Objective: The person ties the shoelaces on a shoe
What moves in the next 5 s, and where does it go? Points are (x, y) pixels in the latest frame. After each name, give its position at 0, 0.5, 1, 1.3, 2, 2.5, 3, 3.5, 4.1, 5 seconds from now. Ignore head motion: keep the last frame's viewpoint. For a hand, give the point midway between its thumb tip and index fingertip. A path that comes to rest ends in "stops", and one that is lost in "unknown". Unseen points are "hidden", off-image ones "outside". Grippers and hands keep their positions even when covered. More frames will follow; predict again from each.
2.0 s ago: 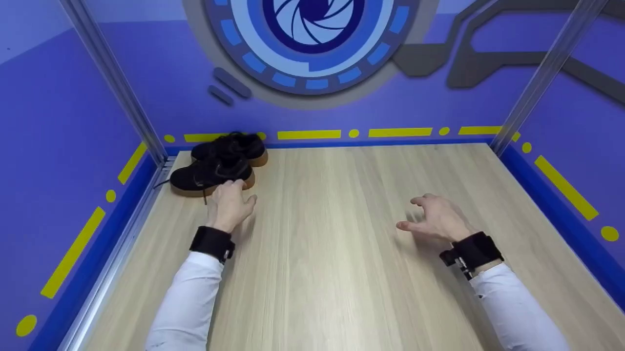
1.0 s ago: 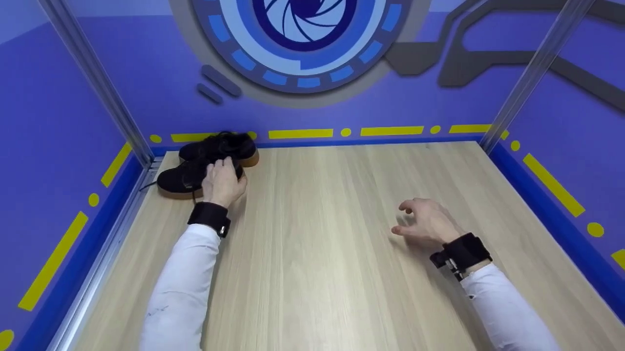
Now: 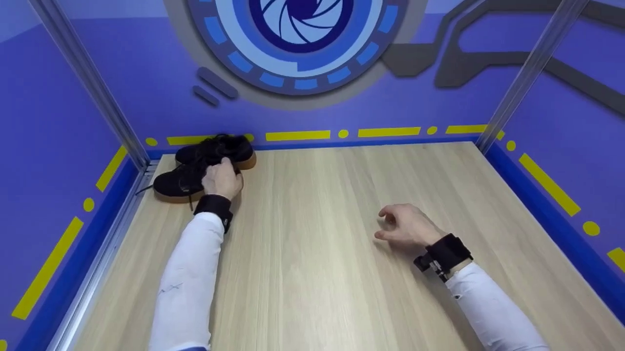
black shoe with brown sole and laces: (195, 182) (195, 181) (194, 184) (199, 182) (213, 181) (232, 187) (260, 194) (288, 207) (319, 217) (333, 241)
left hand: (239, 173) (234, 174) (230, 175) (235, 176) (249, 182) (265, 191) (288, 204) (313, 229) (335, 252) (342, 275)
right hand: (381, 229) (379, 230) (375, 229) (373, 229) (364, 228) (353, 227) (338, 219) (332, 215) (338, 219) (349, 245)

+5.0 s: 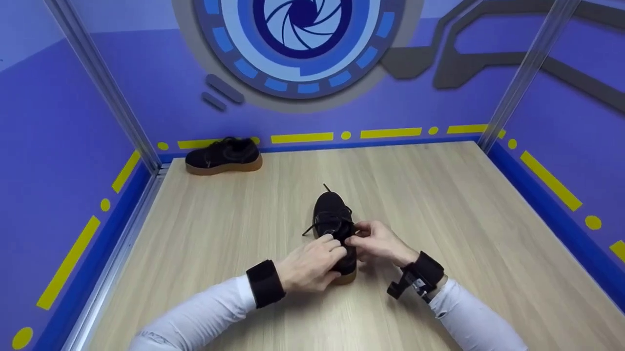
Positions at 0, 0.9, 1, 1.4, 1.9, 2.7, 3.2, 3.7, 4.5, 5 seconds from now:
left hand: (344, 269) (340, 228) (339, 228) (337, 223) (333, 220) (328, 200) (328, 194) (333, 191) (342, 188) (348, 188)
right hand: (351, 240) (350, 218) (349, 219) (352, 218) (355, 210) (359, 198) (363, 192) (364, 189) (362, 180) (357, 172)

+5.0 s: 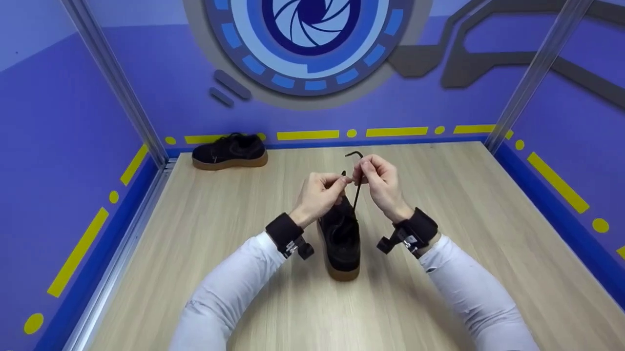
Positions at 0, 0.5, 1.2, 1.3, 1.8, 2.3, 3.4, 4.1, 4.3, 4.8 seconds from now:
left hand: (353, 185) (357, 192) (354, 194) (355, 193) (351, 193) (350, 192) (345, 194) (349, 195) (349, 196) (348, 200)

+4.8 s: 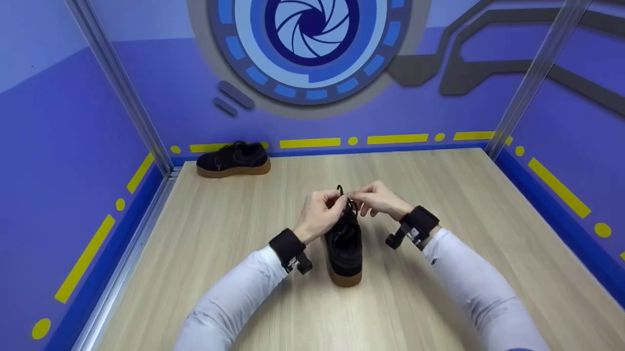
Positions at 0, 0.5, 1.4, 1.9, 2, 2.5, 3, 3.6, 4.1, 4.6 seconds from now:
left hand: (350, 205) (352, 211) (349, 211) (345, 205) (343, 203) (337, 193) (330, 186) (328, 185) (324, 185) (323, 189)
right hand: (355, 205) (359, 220) (356, 215) (358, 198) (356, 195) (364, 175) (368, 169) (373, 170) (377, 172) (382, 174)

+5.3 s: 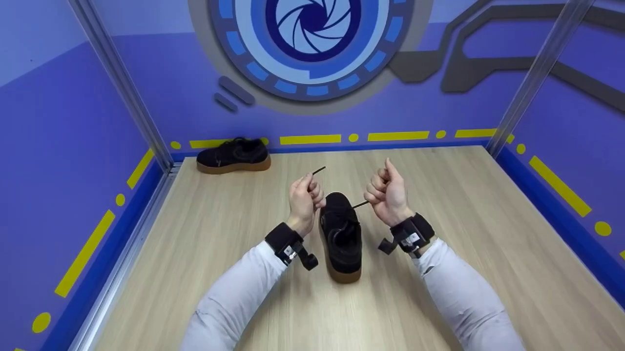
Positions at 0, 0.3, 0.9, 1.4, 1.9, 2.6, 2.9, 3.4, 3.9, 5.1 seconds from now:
left hand: (314, 186) (312, 187) (305, 188) (301, 192) (297, 197) (293, 204) (291, 206) (291, 208) (302, 193) (334, 228)
right hand: (392, 175) (395, 176) (388, 183) (393, 186) (396, 187) (404, 195) (405, 195) (405, 197) (395, 188) (362, 224)

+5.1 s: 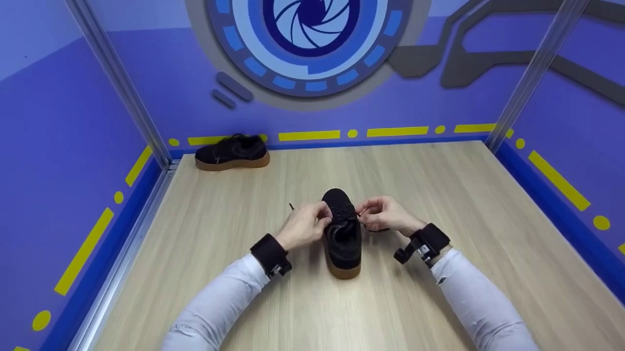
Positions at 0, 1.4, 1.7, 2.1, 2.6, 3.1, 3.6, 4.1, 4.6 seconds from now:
left hand: (333, 224) (343, 225) (347, 220) (348, 214) stops
right hand: (362, 220) (362, 225) (362, 225) (363, 225) (363, 226) (366, 225) (371, 217) (371, 202) (359, 183)

